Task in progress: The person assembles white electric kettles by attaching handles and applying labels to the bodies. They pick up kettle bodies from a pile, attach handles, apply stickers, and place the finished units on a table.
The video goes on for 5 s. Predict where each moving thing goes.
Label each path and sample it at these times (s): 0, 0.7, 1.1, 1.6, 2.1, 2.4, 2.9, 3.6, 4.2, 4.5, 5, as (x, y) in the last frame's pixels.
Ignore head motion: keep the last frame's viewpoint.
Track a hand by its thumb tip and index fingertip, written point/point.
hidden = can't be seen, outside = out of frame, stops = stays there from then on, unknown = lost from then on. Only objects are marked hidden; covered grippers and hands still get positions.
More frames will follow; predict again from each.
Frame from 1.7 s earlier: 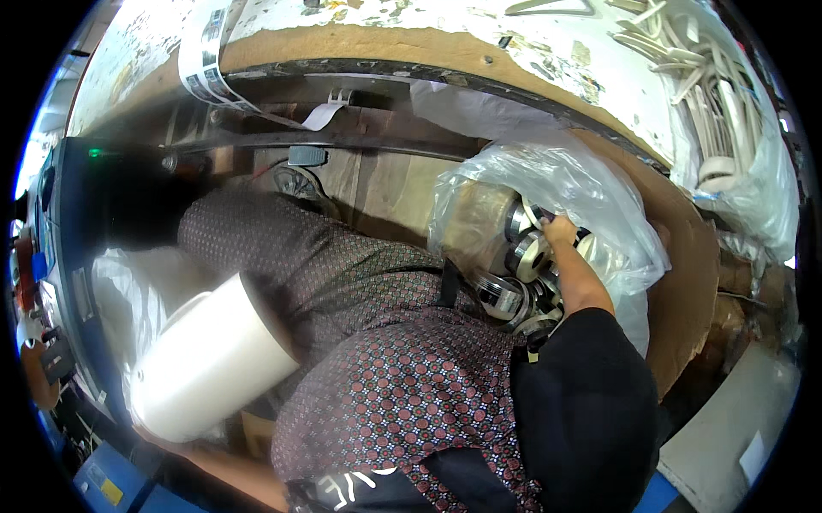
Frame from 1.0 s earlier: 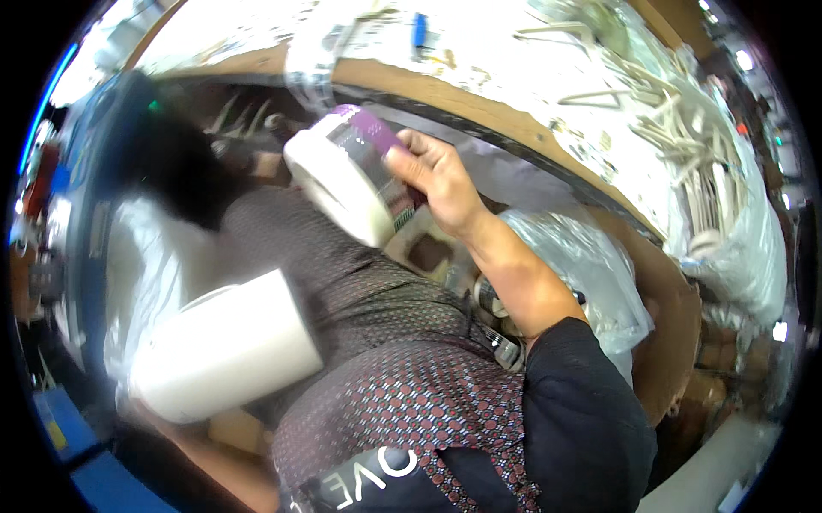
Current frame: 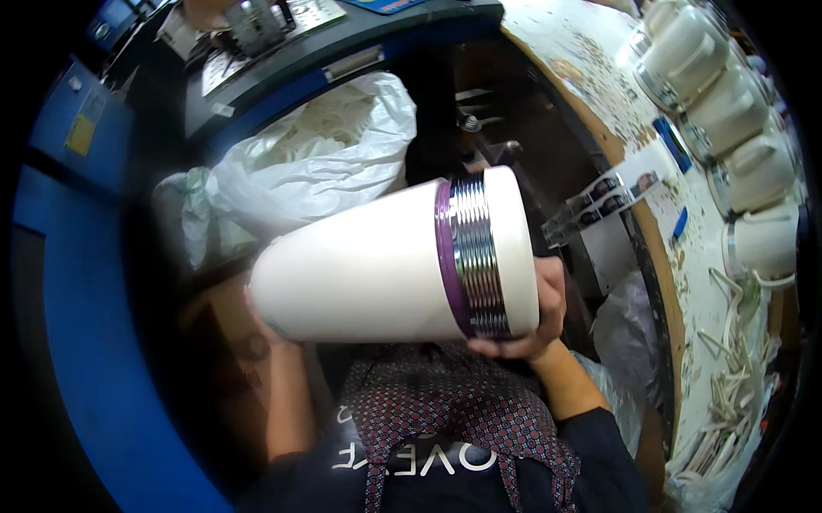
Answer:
white kettle body: (366, 267) (362, 242) (358, 253) (414, 318) (418, 292) (392, 313) (410, 306) (440, 297) (415, 315) (353, 258) (761, 216)
chrome kettle base with purple ring: (488, 254) (497, 217) (493, 248) (509, 328) hidden hidden hidden hidden hidden (482, 323) (710, 251)
white U-shaped carry handle: (730, 290) (730, 290) (730, 290) (730, 290) (725, 281) (438, 161) (427, 153) (413, 174) (413, 147) (85, 345) hidden
left hand: (247, 288)/(268, 263) (213, 291)/(229, 260) (176, 292)/(183, 252) (258, 409)/(267, 334) (425, 315)/(400, 292) (410, 356)/(379, 329) (435, 385)/(394, 320) (382, 250)/(376, 193) (357, 245)/(378, 260) (241, 165)/(287, 147) (420, 228)/(425, 226)
right hand: (463, 337)/(520, 269) (506, 251)/(504, 218) (495, 214)/(484, 212) (657, 272)/(684, 278) (722, 277)/(712, 279) (481, 209)/(464, 212) (462, 219)/(461, 206) (467, 305)/(443, 253) (527, 315)/(547, 242) (485, 267)/(474, 255) (770, 232)/(767, 239)

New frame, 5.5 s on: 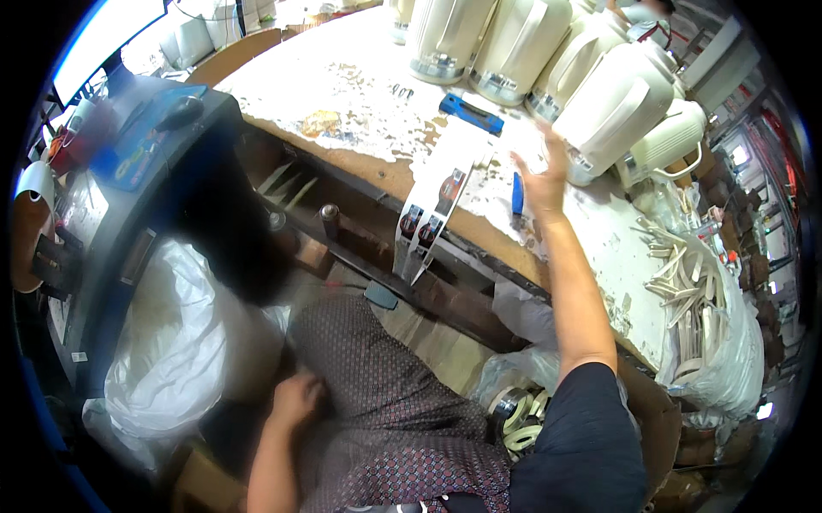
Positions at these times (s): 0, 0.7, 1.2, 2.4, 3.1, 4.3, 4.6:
white kettle body: hidden hidden outside outside (253, 415) (242, 420) outside
printed label sticker: hidden hidden hidden (267, 272) (324, 443) (305, 449) hidden
left hand: (318, 387)/(315, 378) (327, 390)/(320, 374) (230, 440)/(219, 433) outside (339, 464)/(288, 439) (232, 427)/(200, 400) (184, 486)/(129, 371)
right hand: (511, 152)/(545, 125) (427, 231)/(424, 212) (346, 335)/(334, 327) (274, 394)/(273, 282) (346, 427)/(347, 421) (284, 431)/(271, 391) (321, 471)/(295, 424)

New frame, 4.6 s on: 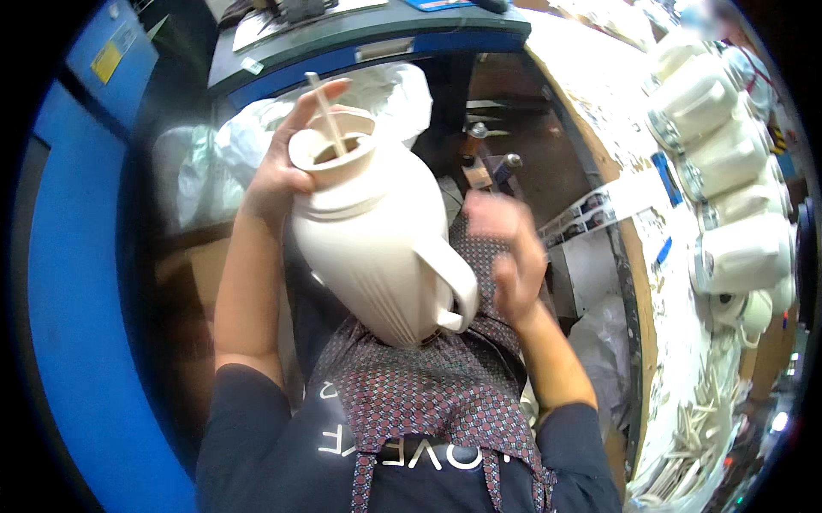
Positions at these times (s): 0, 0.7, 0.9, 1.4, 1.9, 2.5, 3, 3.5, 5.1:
white kettle body: (379, 231) (402, 293) (316, 268) (400, 253) (401, 256) (407, 261) (395, 249) (413, 264) (356, 198)
thin white plastic strip: (326, 115) (416, 247) (415, 212) (638, 17) hidden hidden hidden hidden hidden
small translucent white ring: hidden hidden hidden hidden hidden (366, 107) (495, 259) (512, 282) hidden
left hand: (304, 203)/(348, 90) (400, 280)/(468, 126) (399, 298)/(458, 36) (422, 284)/(412, 225) (412, 278)/(394, 264) (405, 272)/(387, 265) (400, 255)/(373, 242) (415, 290)/(395, 265) (239, 118)/(275, 121)
right hand: (462, 292)/(465, 243) (403, 261)/(442, 255) (411, 267)/(419, 211) (587, 26)/(590, 21) (341, 144)/(341, 141) (364, 117)/(374, 119) (500, 226)/(499, 248) (504, 291)/(514, 290) (491, 265)/(488, 243)

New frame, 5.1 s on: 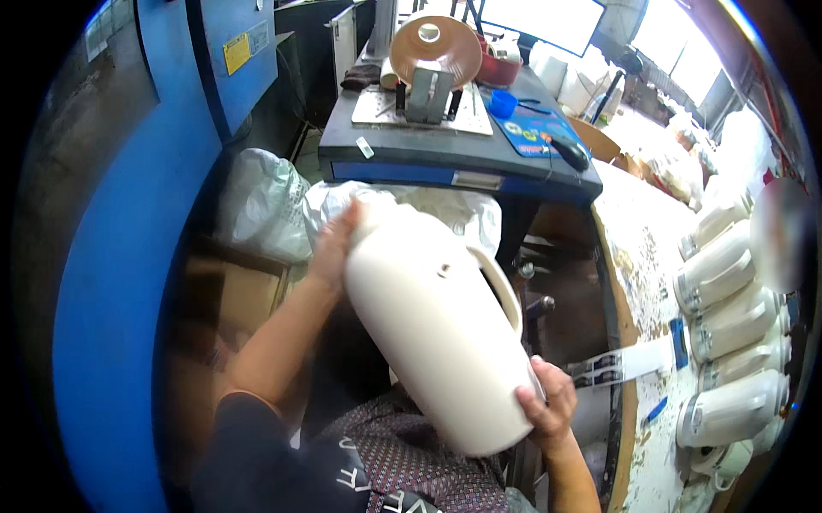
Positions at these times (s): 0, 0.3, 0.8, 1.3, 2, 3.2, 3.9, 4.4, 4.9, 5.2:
white kettle body: (439, 327) (596, 218) (487, 27) (441, 56) hidden hidden (442, 58) stops
white kettle body: (435, 54) (435, 54) (334, 51) (286, 225) (276, 238) (265, 237) (367, 288) (400, 357) (393, 337) (390, 334)
small translucent white ring: hidden hidden hidden hidden (466, 325) (528, 281) hidden hidden hidden hidden
left hand: (356, 202)/(381, 217) (421, 90)/(383, 58) (348, 88)/(349, 84) (289, 288)/(296, 271) (319, 275)/(327, 262) (286, 276)/(294, 267) (375, 376)/(372, 354) (320, 243)/(340, 231) (360, 216)/(361, 218) (360, 208)/(362, 216)
right hand: (510, 401)/(516, 384) (598, 282)/(603, 272) (505, 55)/(512, 53) (478, 77)/(487, 73) (475, 330)/(478, 327) (507, 285)/(522, 274) (424, 359)/(436, 322) (462, 393)/(463, 371) outside (460, 505)/(463, 507)

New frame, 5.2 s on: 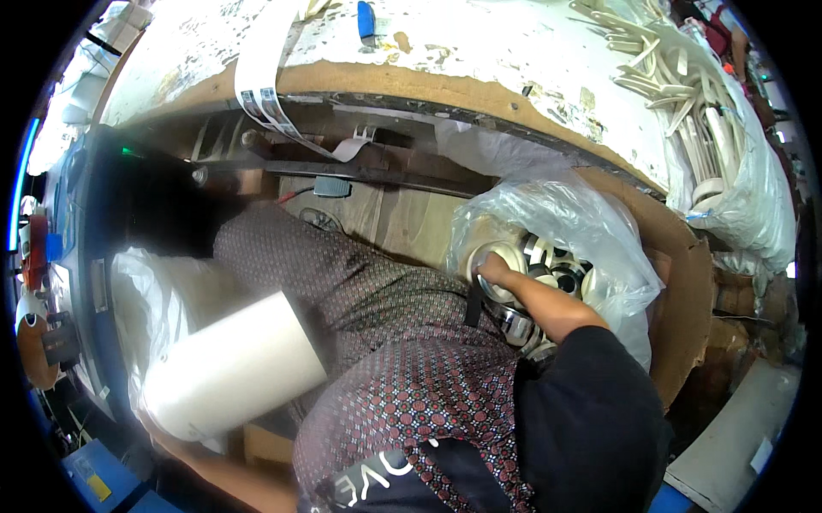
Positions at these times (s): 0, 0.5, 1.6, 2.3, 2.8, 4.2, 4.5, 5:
white kettle body: (234, 367) (240, 399) (232, 393) (213, 400) (208, 363) (202, 348) (215, 356) (227, 376)
chrome and white kettle base: (495, 267) (290, 226) (221, 346) (233, 312) (196, 260) hidden hidden hidden
white U-shaped carry handle: hidden hidden hidden hidden hidden (671, 86) (694, 45) outside
left hand: (137, 413)/(148, 394) (183, 483)/(177, 453) (227, 446)/(217, 419) (219, 471)/(203, 443) (206, 464)/(198, 436) (166, 377)/(152, 368) (186, 401)/(170, 392) (232, 407)/(227, 421)
right hand: (469, 270)/(477, 261) (310, 173)/(298, 186) (297, 390)/(216, 348) (183, 207)/(151, 189) (206, 284)/(202, 236) (686, 87)/(686, 94) (650, 32)/(658, 39) (390, 26)/(390, 53)

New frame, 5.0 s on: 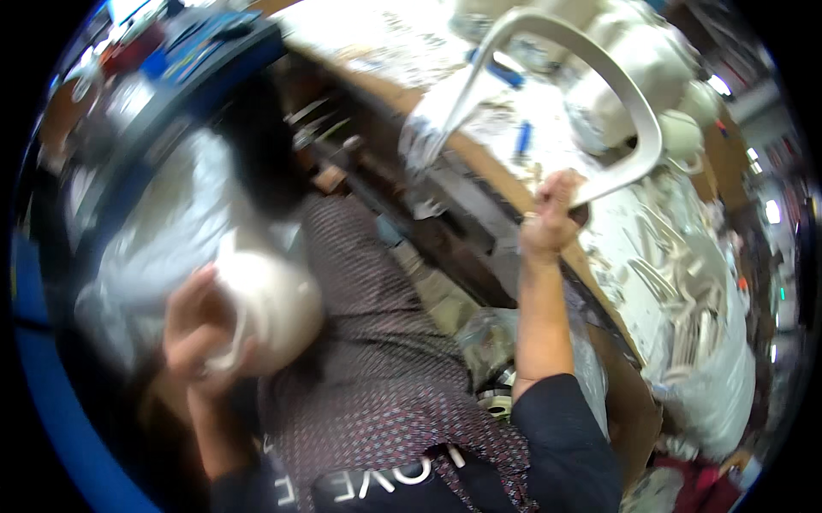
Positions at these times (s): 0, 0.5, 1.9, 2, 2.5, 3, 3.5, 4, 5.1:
white kettle body: (261, 312) (159, 341) (197, 373) (185, 375) (173, 347) outside outside outside outside
chrome and white kettle base: hidden hidden hidden hidden (307, 339) (377, 35) (419, 11) (400, 3) (400, 3)
white U-shaped carry handle: (584, 51) (193, 193) (183, 234) (203, 213) hidden outside hidden hidden hidden
printed label sticker: hidden hidden hidden hidden hidden hidden (449, 161) (442, 149) (305, 215)
left hand: (248, 341)/(224, 348) (239, 399)/(217, 398) (232, 354)/(208, 304) (234, 336)/(233, 310) (58, 322)/(60, 312) (267, 285)/(272, 278) (283, 303)/(282, 291) (282, 305)/(281, 291) (296, 296)/(293, 282)
right hand: (559, 169)/(547, 184) (242, 255)/(256, 278) (294, 376)/(263, 305) (300, 364)/(268, 300) (237, 288)/(235, 270) outside outside (426, 133)/(434, 117) (285, 206)/(281, 194)

